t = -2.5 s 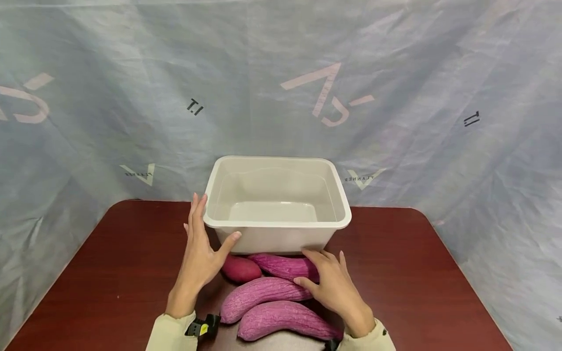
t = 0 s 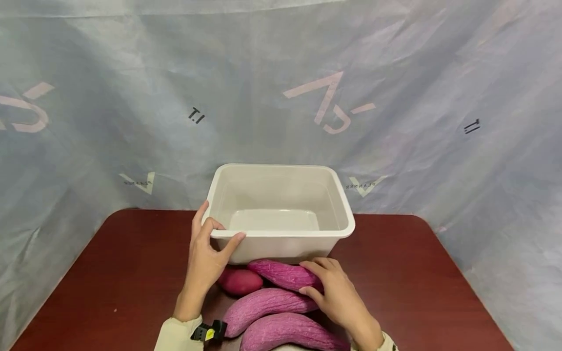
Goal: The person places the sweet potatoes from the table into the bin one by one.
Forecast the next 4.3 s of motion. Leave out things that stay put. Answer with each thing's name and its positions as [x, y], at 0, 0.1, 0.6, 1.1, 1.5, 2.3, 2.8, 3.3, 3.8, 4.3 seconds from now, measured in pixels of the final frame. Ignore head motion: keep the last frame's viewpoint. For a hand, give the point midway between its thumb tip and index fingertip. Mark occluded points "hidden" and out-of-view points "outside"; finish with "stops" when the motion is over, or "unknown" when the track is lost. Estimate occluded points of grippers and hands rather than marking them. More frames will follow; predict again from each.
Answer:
slender dark purple sweet potato: [285, 275] [286, 275] [283, 278] [283, 275] [284, 268] [275, 252] [269, 245] [269, 231] [264, 221] [260, 211]
right hand: [301, 277] [304, 278] [301, 282] [304, 280] [306, 273] [300, 256] [298, 249] [300, 235] [295, 225] [292, 217]

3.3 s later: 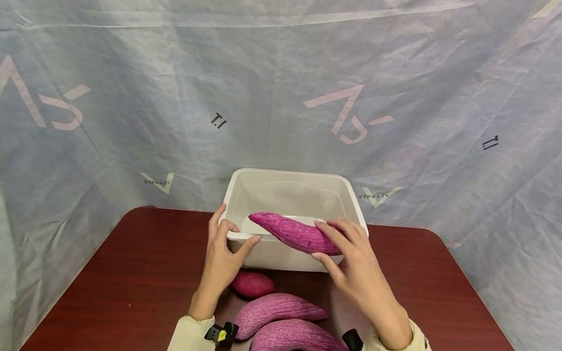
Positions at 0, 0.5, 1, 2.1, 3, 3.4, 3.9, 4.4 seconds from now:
slender dark purple sweet potato: [296, 234] [288, 222] [285, 213] [288, 205] [277, 230] stops
right hand: [316, 241] [311, 230] [308, 222] [305, 214] [310, 214] [310, 225] [309, 244] [310, 262]

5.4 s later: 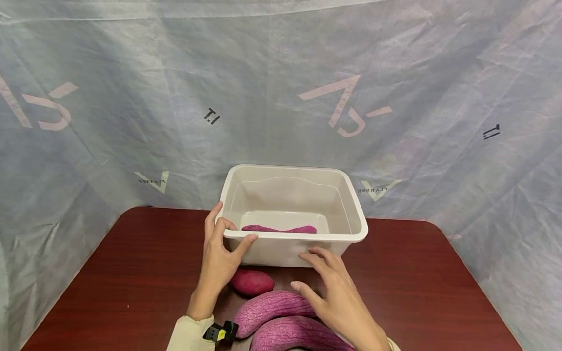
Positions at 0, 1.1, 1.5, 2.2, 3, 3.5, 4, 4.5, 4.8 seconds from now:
right hand: [297, 271] [283, 284] [281, 286] [279, 291] [277, 296] [276, 298] stops

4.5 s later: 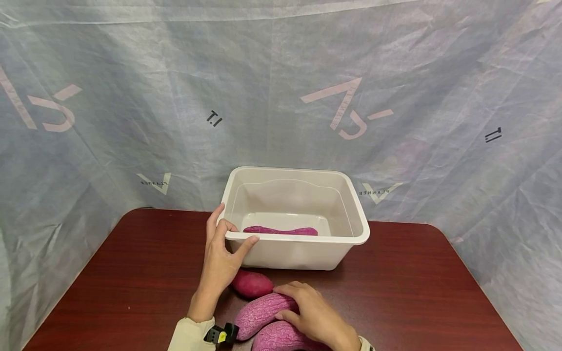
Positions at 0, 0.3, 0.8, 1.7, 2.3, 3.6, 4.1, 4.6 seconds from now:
tapered light purple sweet potato: [277, 305] [277, 306] [276, 304] [276, 292] [278, 280] [283, 258] [285, 247] [290, 230]
right hand: [274, 304] [274, 304] [275, 301] [281, 290] [285, 279] [294, 258] [297, 244] [303, 228]

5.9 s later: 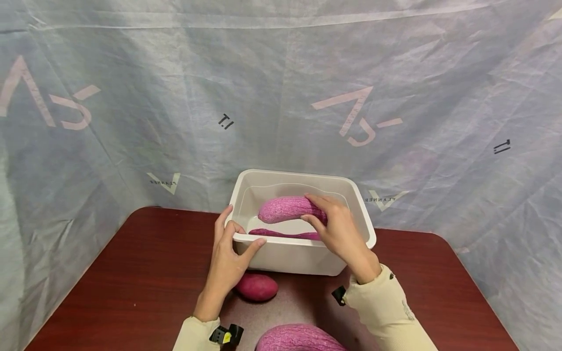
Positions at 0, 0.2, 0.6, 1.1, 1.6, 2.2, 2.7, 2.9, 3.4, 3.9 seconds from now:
tapered light purple sweet potato: [294, 208] [295, 206] [298, 206] [304, 222] stops
right hand: [304, 206] [304, 205] [306, 204] [312, 205] [313, 212] [314, 229] [312, 249] [311, 260] [306, 282] [297, 296]

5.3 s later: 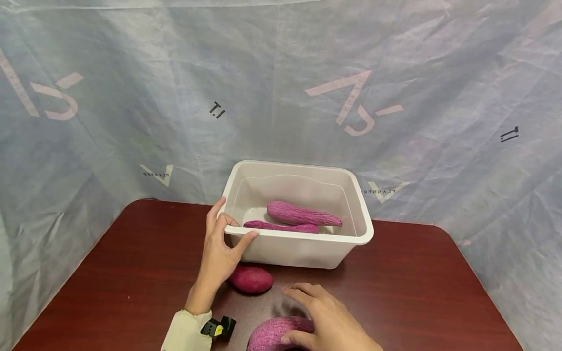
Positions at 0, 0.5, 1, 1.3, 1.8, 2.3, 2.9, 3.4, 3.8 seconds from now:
right hand: [281, 315] [278, 324] [278, 329] [279, 332] [281, 335] [284, 336] [285, 337] [285, 337] [287, 331]

